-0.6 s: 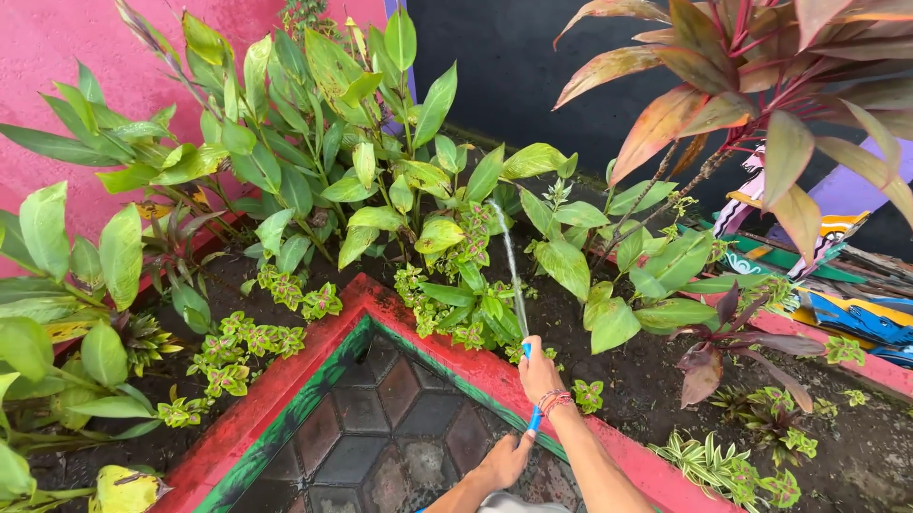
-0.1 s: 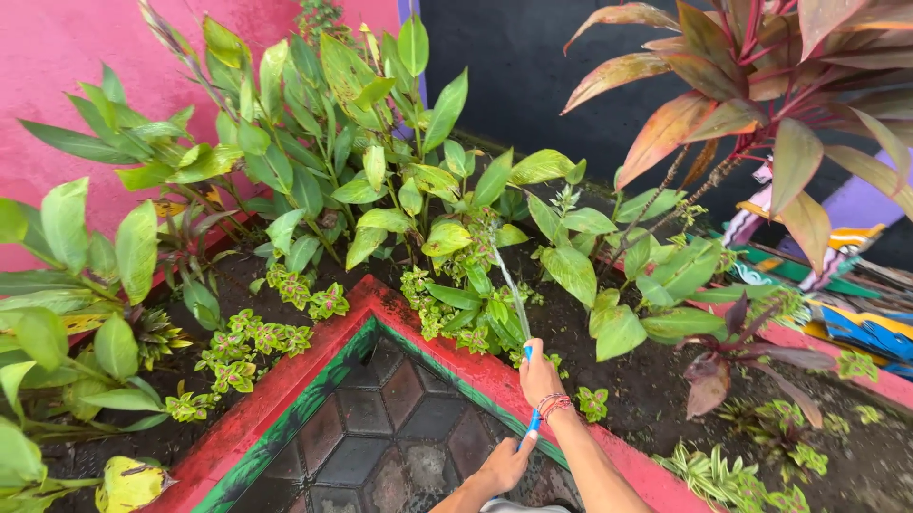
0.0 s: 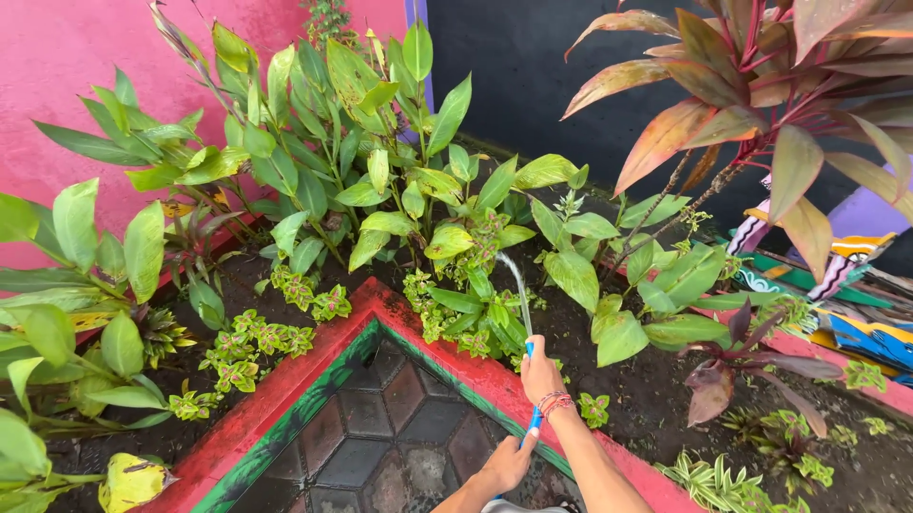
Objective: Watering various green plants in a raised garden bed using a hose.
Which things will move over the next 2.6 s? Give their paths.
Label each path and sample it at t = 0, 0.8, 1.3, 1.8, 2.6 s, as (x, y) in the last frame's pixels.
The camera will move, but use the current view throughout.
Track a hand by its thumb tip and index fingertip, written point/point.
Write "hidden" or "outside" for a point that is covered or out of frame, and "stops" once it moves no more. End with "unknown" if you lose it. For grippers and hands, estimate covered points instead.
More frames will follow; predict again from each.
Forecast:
blue garden hose: (536, 418) (603, 377) (620, 364) (630, 371) (618, 361)
left hand: (539, 425)/(519, 461) (607, 384)/(591, 412) (626, 369)/(616, 400) (634, 377)/(625, 410) (623, 367)/(615, 397)
right hand: (525, 355)/(527, 347) (582, 323)/(582, 314) (595, 312)/(595, 303) (606, 318)/(606, 309) (593, 311)/(594, 305)

